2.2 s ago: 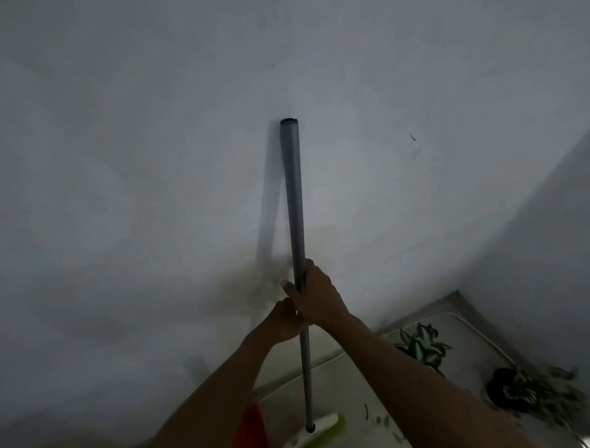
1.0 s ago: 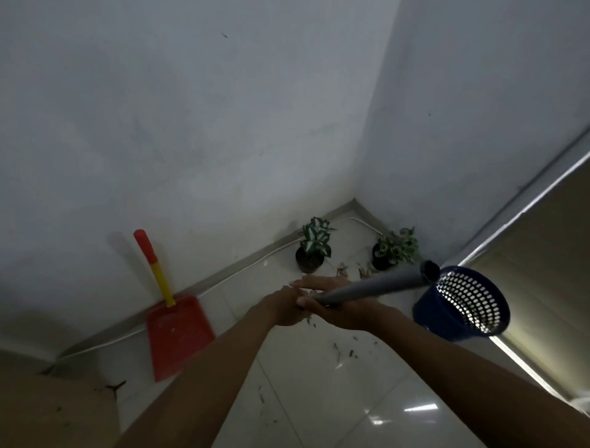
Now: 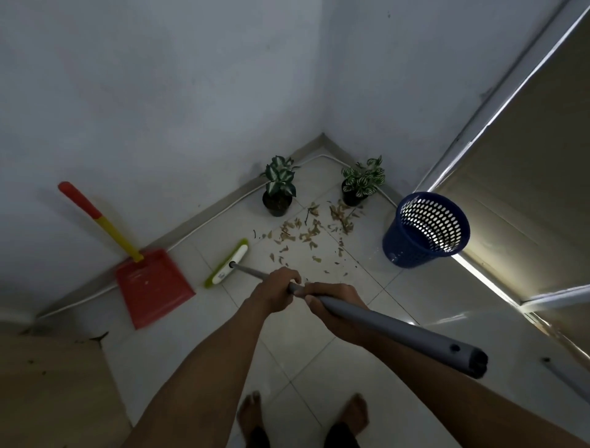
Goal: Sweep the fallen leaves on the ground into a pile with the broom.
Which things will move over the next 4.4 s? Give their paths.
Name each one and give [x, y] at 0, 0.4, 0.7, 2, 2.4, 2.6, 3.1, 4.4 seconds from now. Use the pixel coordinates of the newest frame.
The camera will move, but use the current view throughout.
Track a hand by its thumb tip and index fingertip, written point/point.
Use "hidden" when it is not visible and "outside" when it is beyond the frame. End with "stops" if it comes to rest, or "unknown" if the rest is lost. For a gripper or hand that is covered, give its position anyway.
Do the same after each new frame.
broom with grey handle and green bristles: [295, 289] [319, 258] [324, 235] [383, 240] [428, 248] [429, 230] [415, 225] [415, 228]
dry brown leaves: [312, 233] [312, 233] [312, 233] [336, 221] [345, 221] [342, 223] [343, 223] [338, 227]
left hand: [292, 290]/[297, 284] [307, 267]/[310, 260] [316, 243]/[318, 236] [366, 250]/[370, 249] [402, 254]/[410, 258] [402, 237]/[410, 239] [393, 235]/[401, 237] [395, 231]/[400, 232]
right hand: [307, 291]/[296, 288] [334, 265]/[318, 255] [341, 225]/[333, 232] [417, 224]/[397, 235] [470, 239]/[446, 244] [462, 222]/[448, 227] [442, 213]/[430, 220] [439, 220]/[430, 227]

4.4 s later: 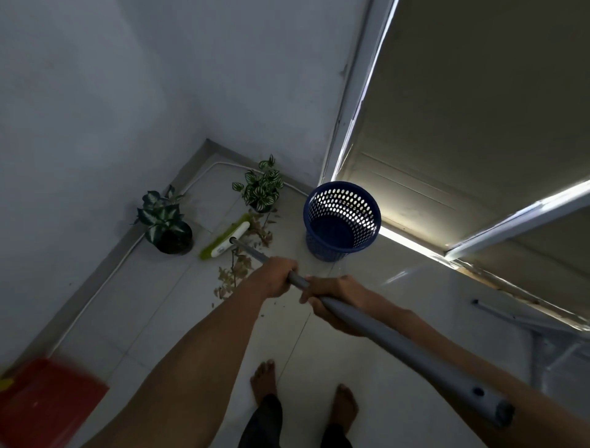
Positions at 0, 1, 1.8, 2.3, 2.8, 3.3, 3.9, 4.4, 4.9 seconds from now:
broom with grey handle and green bristles: [298, 281] [279, 266] [310, 306] [332, 295] [350, 321] [339, 274] [360, 285] [359, 244] [372, 291]
dry brown leaves: [242, 261] [259, 234] [239, 272] [246, 276] [245, 294] [246, 278] [251, 282] [259, 267] [262, 275]
left hand: [285, 276]/[294, 272] [267, 265]/[275, 268] [296, 297]/[305, 305] [316, 289]/[325, 293] [331, 310]/[341, 322] [323, 270]/[333, 277] [341, 284]/[352, 288] [348, 246]/[352, 245] [352, 286]/[359, 288]
right hand: [305, 294]/[303, 294] [281, 273]/[276, 274] [316, 334]/[307, 329] [339, 313]/[333, 311] [372, 351]/[356, 339] [355, 287]/[346, 286] [394, 300]/[376, 299] [387, 246]/[373, 250] [400, 304]/[390, 309]

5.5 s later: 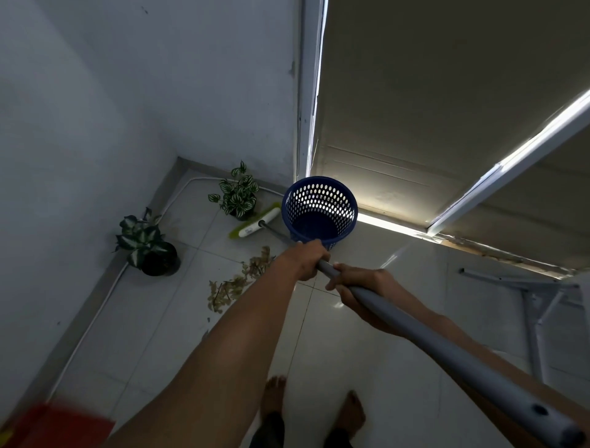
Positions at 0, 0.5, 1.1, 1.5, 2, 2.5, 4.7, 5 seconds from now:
broom with grey handle and green bristles: [326, 269] [310, 248] [303, 236] [313, 269] [305, 281] [219, 343] [83, 435] outside
dry brown leaves: [236, 283] [236, 283] [236, 283] [230, 276] [220, 296] [187, 323] [142, 370] [106, 394]
left hand: [314, 266]/[323, 267] [300, 250]/[309, 250] [294, 242]/[304, 239] [301, 269]/[310, 270] [300, 277]/[306, 274] [242, 307]/[234, 295] unknown
right hand: [334, 283]/[330, 287] [315, 257]/[313, 257] [310, 237]/[304, 242] [320, 271]/[318, 279] [303, 294]/[300, 292] [182, 348]/[203, 335] [93, 413]/[94, 410] [98, 417]/[97, 416]

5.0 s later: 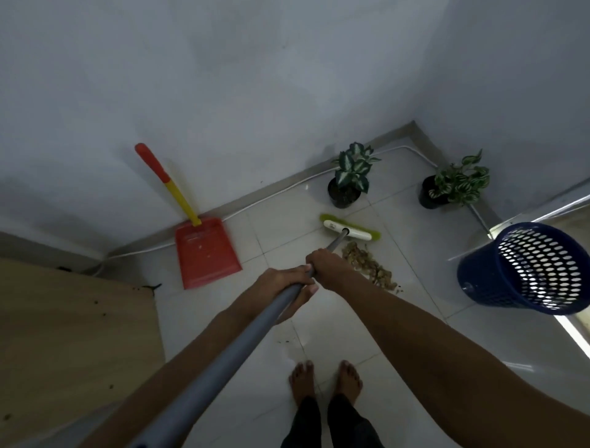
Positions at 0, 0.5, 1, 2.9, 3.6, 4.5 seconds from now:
broom with grey handle and green bristles: [309, 272] [293, 338] [288, 338] [242, 274] [217, 298] [188, 330]
dry brown leaves: [370, 266] [382, 328] [366, 331] [292, 306] [259, 306] [213, 323]
left hand: [313, 272]/[314, 271] [308, 361]/[289, 338] [293, 375]/[290, 371] unknown
right hand: [316, 269]/[312, 268] [302, 325]/[300, 319] [296, 322]/[292, 320] [258, 280]/[259, 280] [228, 302]/[230, 303] [225, 322]/[226, 314]

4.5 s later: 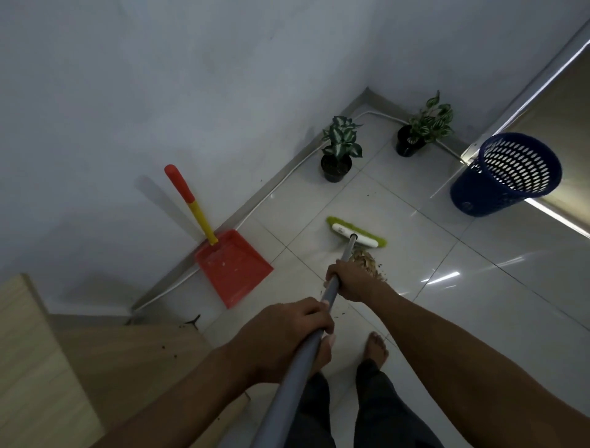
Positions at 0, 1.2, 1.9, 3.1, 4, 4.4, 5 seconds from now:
broom with grey handle and green bristles: [331, 291] outside [566, 341] outside outside outside [556, 353]
dry brown leaves: [367, 264] [409, 308] [395, 285] [405, 287] [392, 292] [388, 285] [388, 285]
left hand: [331, 340]/[333, 330] outside/[578, 375] [529, 331]/[523, 330] [566, 357]/[572, 360] [561, 358]/[552, 360] [562, 361]/[556, 355] [503, 344]/[497, 340]
right hand: [335, 286]/[330, 281] outside outside outside outside outside outside

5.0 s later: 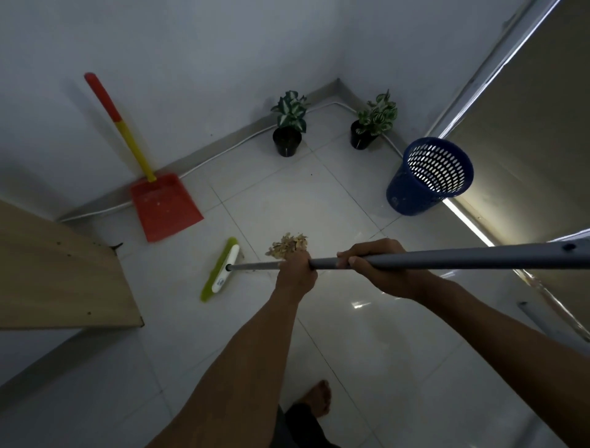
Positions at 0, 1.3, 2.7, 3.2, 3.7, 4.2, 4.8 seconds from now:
broom with grey handle and green bristles: [323, 263] [364, 226] [412, 208] [442, 213] [428, 192] [298, 136] [170, 48]
dry brown leaves: [287, 246] [287, 246] [298, 236] [307, 243] [302, 244] [296, 245] [296, 245]
left hand: [307, 267]/[308, 266] [341, 239]/[342, 239] [380, 222]/[381, 221] [409, 227]/[408, 225] [392, 209]/[396, 212] [300, 149]/[295, 147] [165, 61]/[164, 58]
right hand: [349, 255]/[338, 259] [396, 208]/[385, 210] [460, 192]/[446, 200] [497, 194]/[474, 203] [482, 162]/[461, 172] [294, 107]/[299, 123] [139, 1]/[159, 23]

